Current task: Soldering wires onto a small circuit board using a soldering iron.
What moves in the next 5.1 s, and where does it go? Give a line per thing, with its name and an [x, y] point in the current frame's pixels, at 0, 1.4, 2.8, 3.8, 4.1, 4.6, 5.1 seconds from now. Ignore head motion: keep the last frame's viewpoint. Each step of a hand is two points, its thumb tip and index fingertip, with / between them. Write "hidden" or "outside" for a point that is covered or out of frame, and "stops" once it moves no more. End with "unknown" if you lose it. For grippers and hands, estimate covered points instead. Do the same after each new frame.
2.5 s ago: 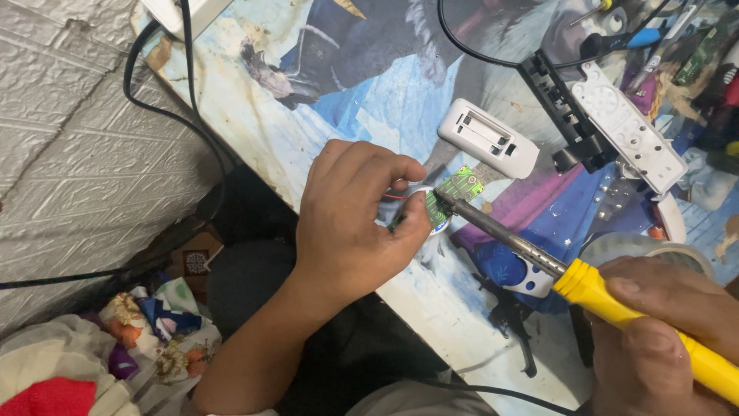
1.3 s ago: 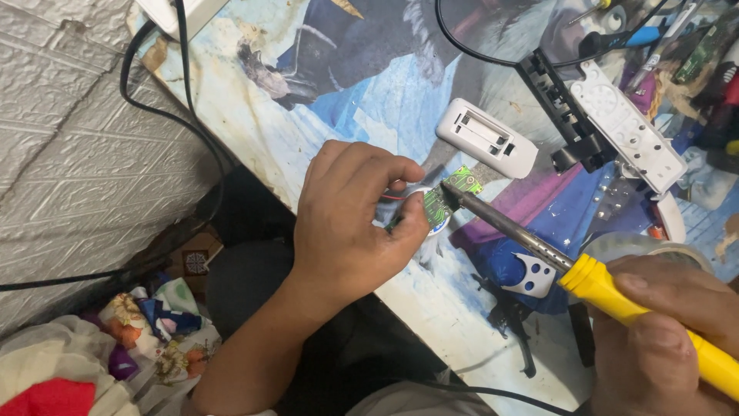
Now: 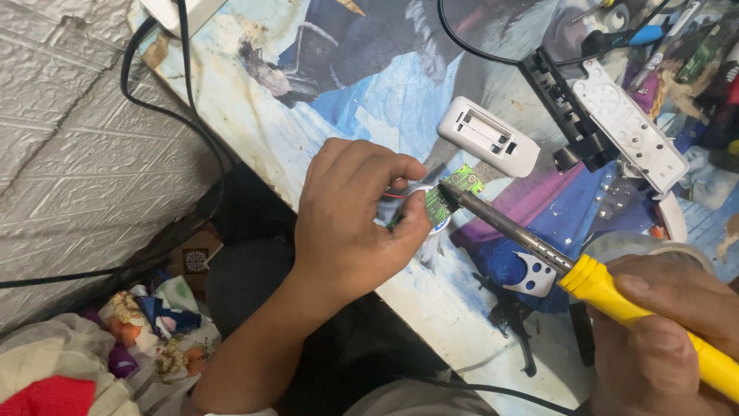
yellow-handled soldering iron: [588, 280] [594, 283] [592, 189] [260, 117] [271, 125] [234, 119] outside
small green circuit board: [439, 203] [440, 202] [419, 213] stops
black tweezers: [520, 334] [520, 334] [520, 334] [520, 334] [515, 329] [525, 346] [543, 356]
thin red wire: [393, 195] [392, 195] [325, 191] stops
left hand: [412, 196]/[418, 179] [413, 193]/[420, 175] [243, 148]/[254, 118] [237, 179]/[233, 150] [245, 183]/[231, 142] [188, 186]/[176, 143] outside
right hand: [649, 297]/[625, 271] [658, 306]/[630, 275] [667, 286]/[609, 257] [568, 340]/[574, 317] [511, 352]/[521, 324] [531, 364]/[524, 329] [551, 376]/[542, 348]

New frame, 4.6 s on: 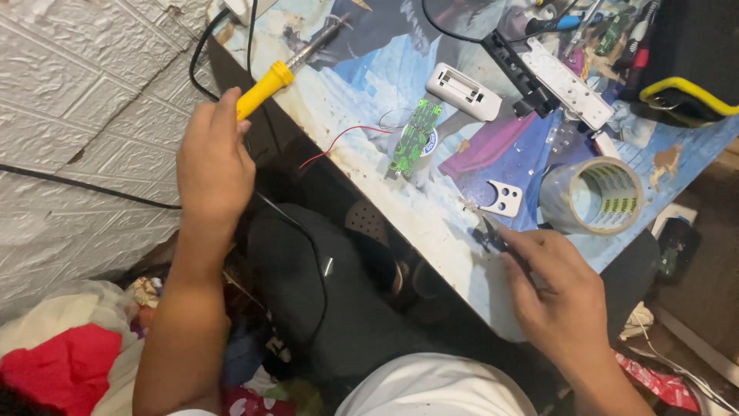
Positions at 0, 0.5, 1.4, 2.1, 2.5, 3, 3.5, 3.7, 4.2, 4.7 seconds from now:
yellow-handled soldering iron: [277, 77] [99, 60] [303, 77] stops
small green circuit board: [416, 136] [416, 136] [416, 136] [421, 135] [464, 170] [474, 200] [466, 195] stops
black tweezers: [503, 246] [517, 248] [491, 223] [499, 218] [543, 180] [547, 183] [558, 192] [500, 223] [482, 220] [480, 219]
thin red wire: [339, 135] [339, 135] [339, 135] [339, 135] [386, 151] [406, 189] [385, 199] [376, 203] [354, 213] [354, 212]
left hand: [238, 128]/[234, 92] [73, 167]/[66, 105] [293, 133]/[244, 98] [424, 161]/[398, 150] [452, 193]/[431, 178] [464, 194]/[452, 168] [452, 197]/[456, 204] [452, 194]/[456, 203] stops
right hand: [509, 260]/[502, 231] [524, 260]/[516, 242] [486, 235]/[488, 223] [494, 224]/[486, 206] [501, 193]/[524, 181] [490, 200]/[526, 194] [545, 192]/[525, 209] [499, 229]/[483, 220] [485, 218]/[463, 235] [479, 217]/[472, 243]

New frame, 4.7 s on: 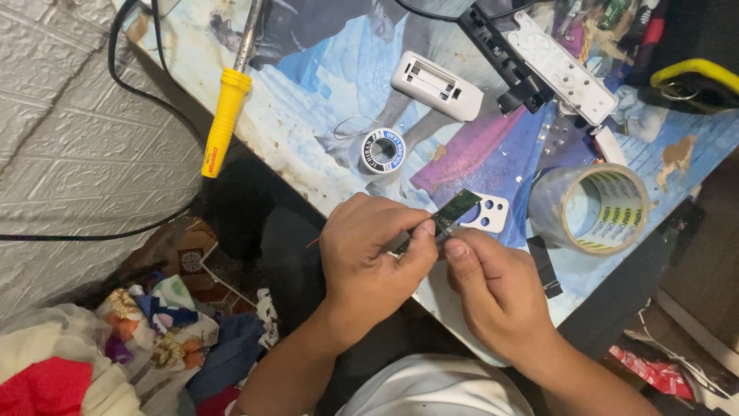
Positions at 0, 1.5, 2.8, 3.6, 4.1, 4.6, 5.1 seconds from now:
small green circuit board: [436, 222] [434, 217] [434, 216] [453, 234] [460, 240] [457, 239] [455, 248]
black tweezers: [460, 244] hidden hidden [536, 232] [542, 234] stops
left hand: [422, 219]/[427, 230] [419, 216]/[424, 224] [419, 219]/[426, 223] [439, 236]/[443, 242] [442, 231]/[444, 234] [443, 242]/[442, 244] [423, 236]/[421, 219]
right hand: [457, 244]/[451, 271] [446, 244]/[457, 273] [448, 245]/[461, 274] [466, 241]/[507, 244] [467, 243]/[514, 245] stops

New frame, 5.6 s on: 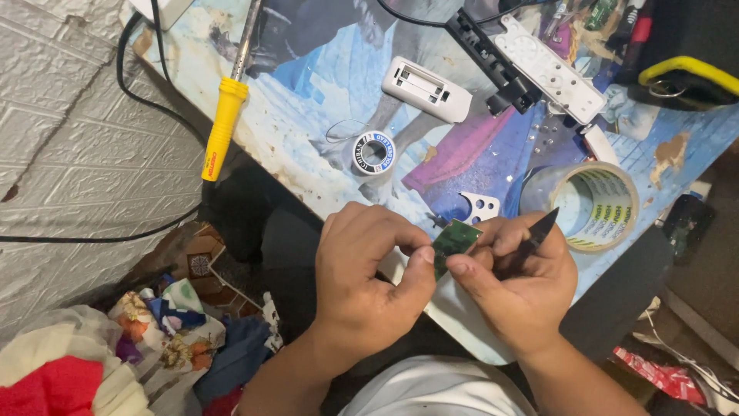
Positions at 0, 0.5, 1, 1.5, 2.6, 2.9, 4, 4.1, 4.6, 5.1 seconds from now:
small green circuit board: [445, 251] [451, 261] [452, 263] [454, 262] [453, 264] [454, 260] [446, 257] [443, 254] [425, 232] [424, 226]
black tweezers: [531, 243] [538, 232] [538, 231] [542, 232] [540, 230] [539, 234] [539, 231] [529, 230] [495, 237] [533, 259]
left hand: [426, 248]/[423, 258] [424, 251]/[433, 254] [436, 251]/[433, 263] [435, 262]/[432, 268] [431, 268]/[426, 279] [434, 263]/[426, 279] [436, 257]/[426, 271] [438, 253]/[425, 266] [424, 227]/[419, 241] [420, 221]/[416, 225]
right hand: [456, 260]/[504, 253] [469, 252]/[509, 244] [468, 254]/[509, 244] [470, 255]/[510, 246] [479, 252]/[511, 244] [476, 257]/[509, 250] [546, 244]/[497, 219] [544, 245]/[498, 202] [498, 253]/[516, 189] [516, 269]/[507, 223]

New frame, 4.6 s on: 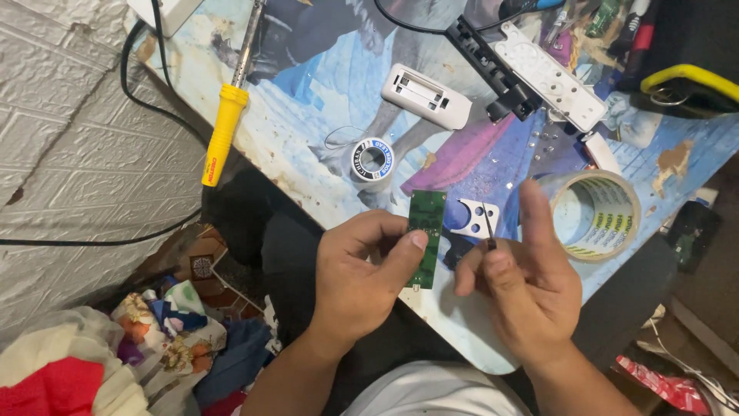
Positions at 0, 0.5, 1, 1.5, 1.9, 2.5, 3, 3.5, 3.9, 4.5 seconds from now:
black tweezers: [493, 245] [530, 268] [533, 274] [521, 276] [514, 274] [510, 274] [509, 274] [508, 275] [510, 275] [519, 281]
thin red wire: hidden hidden [313, 258] [313, 256] [313, 254] [313, 248] [314, 242] stops
left hand: [421, 234]/[416, 249] [418, 228]/[414, 231] [422, 234]/[413, 246] [423, 230]/[419, 250] [425, 231]/[417, 253] [426, 232]/[418, 252] [427, 232]/[419, 250] [427, 233]/[419, 251] [427, 233]/[420, 252] [429, 228]/[431, 243]
right hand: [496, 262]/[515, 197] [513, 278]/[505, 231] [486, 267]/[491, 252] [475, 260]/[481, 259] [469, 260]/[473, 256] [467, 257]/[473, 256] [465, 258]/[471, 255] [463, 258]/[470, 257] [464, 258]/[470, 256] [476, 265]/[498, 256]

